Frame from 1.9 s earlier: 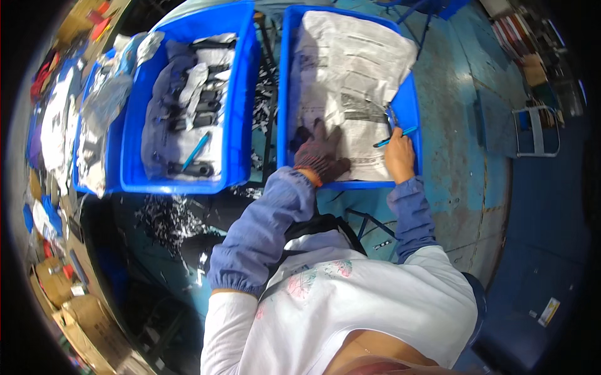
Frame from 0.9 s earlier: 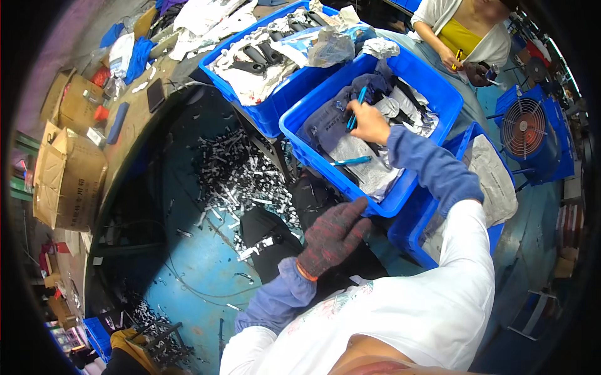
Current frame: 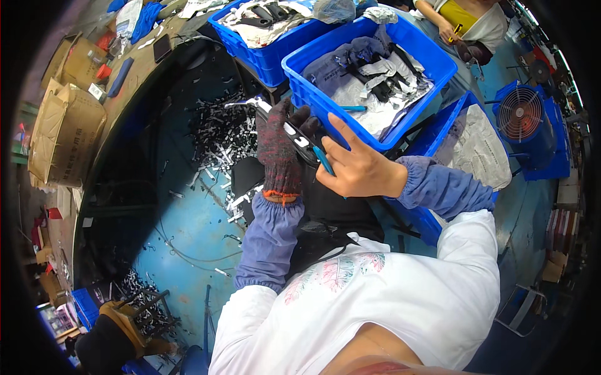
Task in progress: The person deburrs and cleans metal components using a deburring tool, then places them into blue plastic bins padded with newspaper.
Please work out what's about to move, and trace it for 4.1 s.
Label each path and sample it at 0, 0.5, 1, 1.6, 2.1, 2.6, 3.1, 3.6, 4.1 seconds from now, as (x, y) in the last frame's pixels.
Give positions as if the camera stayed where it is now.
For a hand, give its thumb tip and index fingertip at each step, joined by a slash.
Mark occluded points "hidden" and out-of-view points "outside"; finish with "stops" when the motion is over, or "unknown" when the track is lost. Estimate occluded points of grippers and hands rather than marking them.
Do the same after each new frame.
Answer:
blue utility knife: (324, 161) (309, 193) (319, 174) (308, 145) (426, 30) (325, 137) (331, 142) (348, 144) (351, 139)
black-handled forked metal part: (289, 129) (287, 150) (285, 154) (294, 151) (282, 154) (216, 147) (224, 141) (296, 129) (299, 127)
left hand: (279, 105)/(288, 99) (288, 129)/(288, 115) (268, 134)/(282, 134) (287, 133)/(296, 120) (271, 150)/(294, 148) (208, 145)/(201, 130) (223, 142)/(209, 125) (306, 159)/(286, 130) (313, 159)/(291, 131)
right hand: (337, 165)/(339, 164) (319, 196)/(321, 193) (317, 174)/(308, 165) (304, 161)/(304, 155) (412, 16)/(417, 15) (308, 144)/(302, 135) (314, 136)/(299, 138) (315, 149)/(314, 130) (322, 145)/(317, 128)

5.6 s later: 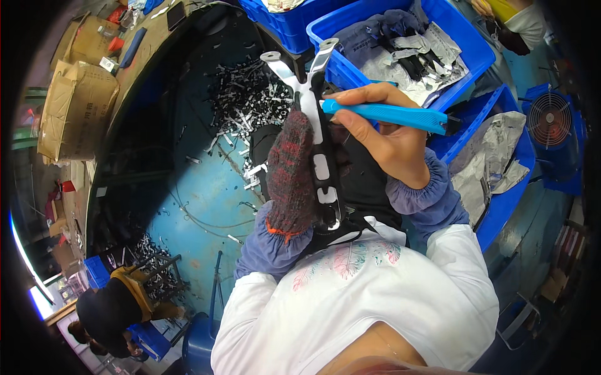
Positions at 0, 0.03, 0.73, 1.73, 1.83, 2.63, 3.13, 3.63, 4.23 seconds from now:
blue utility knife: (390, 114) (390, 115) (381, 94) (379, 173) (382, 146) (381, 133) (365, 205) (399, 155) (436, 77)
black-handled forked metal part: (315, 139) (315, 139) (315, 131) (283, 117) (325, 128) (329, 107) (287, 132) (331, 151) (325, 168)
left hand: (291, 119)/(324, 117) (292, 119)/(324, 117) (290, 114)/(325, 118) (257, 98)/(281, 89) (302, 110)/(322, 91) (335, 128)/(333, 106) (273, 108)/(262, 96) (325, 119)/(341, 113) (314, 164)/(348, 176)
right hand: (340, 115)/(343, 97) (340, 115)/(343, 98) (363, 86)/(348, 78) (355, 171)/(347, 149) (357, 139)/(354, 113) (357, 119)/(352, 104) (344, 193)/(339, 175) (358, 155)/(373, 142) (401, 71)/(402, 58)

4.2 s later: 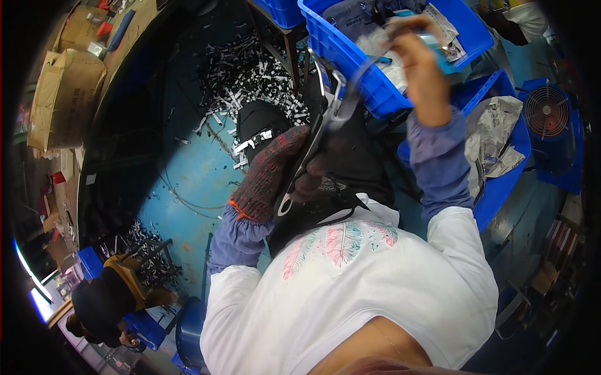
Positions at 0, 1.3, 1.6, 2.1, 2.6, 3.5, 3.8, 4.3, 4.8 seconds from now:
blue utility knife: (434, 49) (328, 92) (340, 111) (489, 198) (440, 85) (407, 85) (410, 128) (533, 70) (370, 99)
black-handled forked metal part: (315, 136) (249, 103) (281, 84) (485, 173) hidden hidden hidden hidden hidden
black-handled forked metal part: hidden hidden hidden (361, 58) (361, 58) (346, 45) (331, 74) (323, 116) (259, 98)
left hand: (303, 131)/(339, 146) (215, 99)/(237, 82) (292, 97)/(261, 66) (357, 110)/(363, 93) (345, 95)/(350, 86) (347, 48)/(344, 41) (314, 47)/(343, 45) (316, 112)/(339, 110) (263, 101)/(272, 90)
right hand: (397, 41)/(399, 28) (308, 96)/(314, 70) (311, 122)/(313, 84) (478, 188)/(488, 181) (427, 78)/(428, 73) (387, 90)/(393, 64) (376, 129)/(375, 114) (532, 35)/(525, 23) (349, 88)/(337, 79)

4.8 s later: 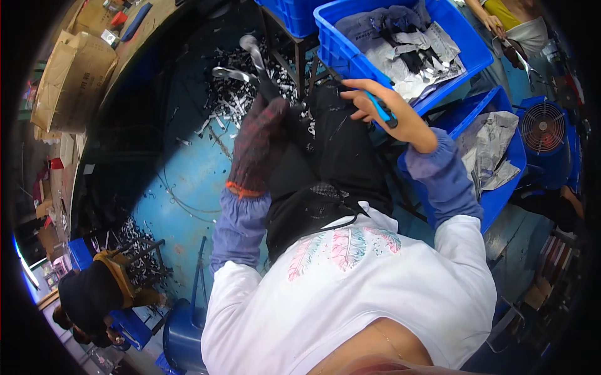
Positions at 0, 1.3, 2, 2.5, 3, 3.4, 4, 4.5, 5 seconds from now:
blue utility knife: (377, 106) (395, 79) (375, 84) (409, 102) (402, 85) (399, 95) (388, 156) (412, 128) (361, 119)
black-handled forked metal part: (272, 98) (340, 90) (298, 122) (333, 120) (328, 115) (333, 113) (298, 100) (349, 126) (310, 87)
left hand: (278, 100)/(286, 92) (347, 122)/(337, 82) (335, 131)/(324, 84) (316, 91)/(340, 97) (313, 88)/(337, 90) (320, 96)/(332, 92) (273, 72)/(300, 72) (353, 118)/(348, 92) (326, 109)/(312, 76)
right hand: (359, 95)/(347, 87) (378, 80)/(365, 72) (356, 81)/(343, 80) (369, 99)/(371, 82) (387, 75)/(373, 71) (380, 76)/(360, 72) (369, 149)/(355, 137) (389, 115)/(389, 98) (343, 107)/(346, 92)

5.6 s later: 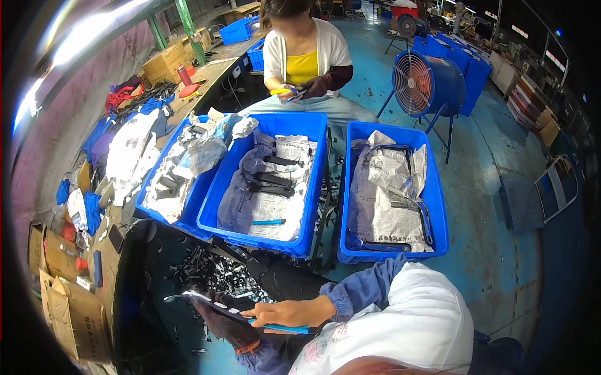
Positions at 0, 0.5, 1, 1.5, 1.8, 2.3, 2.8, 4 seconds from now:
blue utility knife: (280, 327) (279, 300) (258, 276) (317, 158) (266, 271) (270, 278) (268, 281) (343, 233)
black-handled forked metal part: (225, 308) (246, 295) (267, 307) (249, 309) (244, 301) (232, 287) (210, 300) hidden
left hand: (202, 301)/(196, 294) (226, 281)/(243, 274) (262, 294)/(263, 278) (239, 311)/(269, 303) (240, 302)/(249, 295) (243, 289)/(228, 278) (196, 303)/(193, 288) (288, 272)/(270, 252)
right hand: (265, 329)/(255, 322) (276, 322)/(260, 321) (254, 296)/(257, 283) (292, 151)/(294, 151) (238, 281)/(243, 276) (247, 280)/(254, 276) (253, 293)/(244, 282) (330, 242)/(330, 225)

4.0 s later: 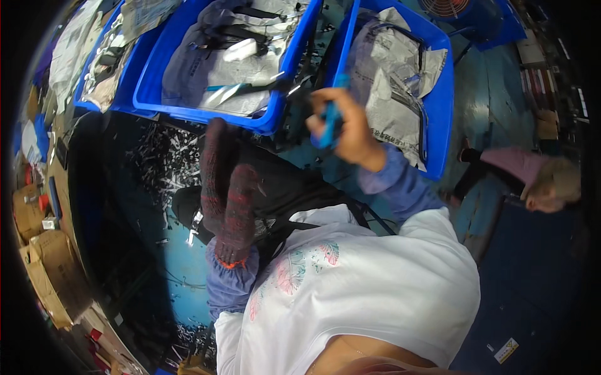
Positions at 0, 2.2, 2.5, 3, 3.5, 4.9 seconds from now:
blue utility knife: (332, 114) (202, 124) (236, 27) outside (193, 167) (168, 169)
black-handled forked metal part: (242, 89) (192, 168) (187, 203) (192, 237) (137, 229) (162, 198)
left hand: (244, 175)/(220, 137) (186, 174)/(176, 152) (190, 212)/(189, 190) (194, 237)/(199, 226) (133, 237)/(133, 217) (183, 225)/(161, 202)
right hand: (311, 123)/(314, 99) (184, 129)/(191, 129) outside/(178, 20) outside (178, 189)/(177, 181) (160, 198)/(153, 185)

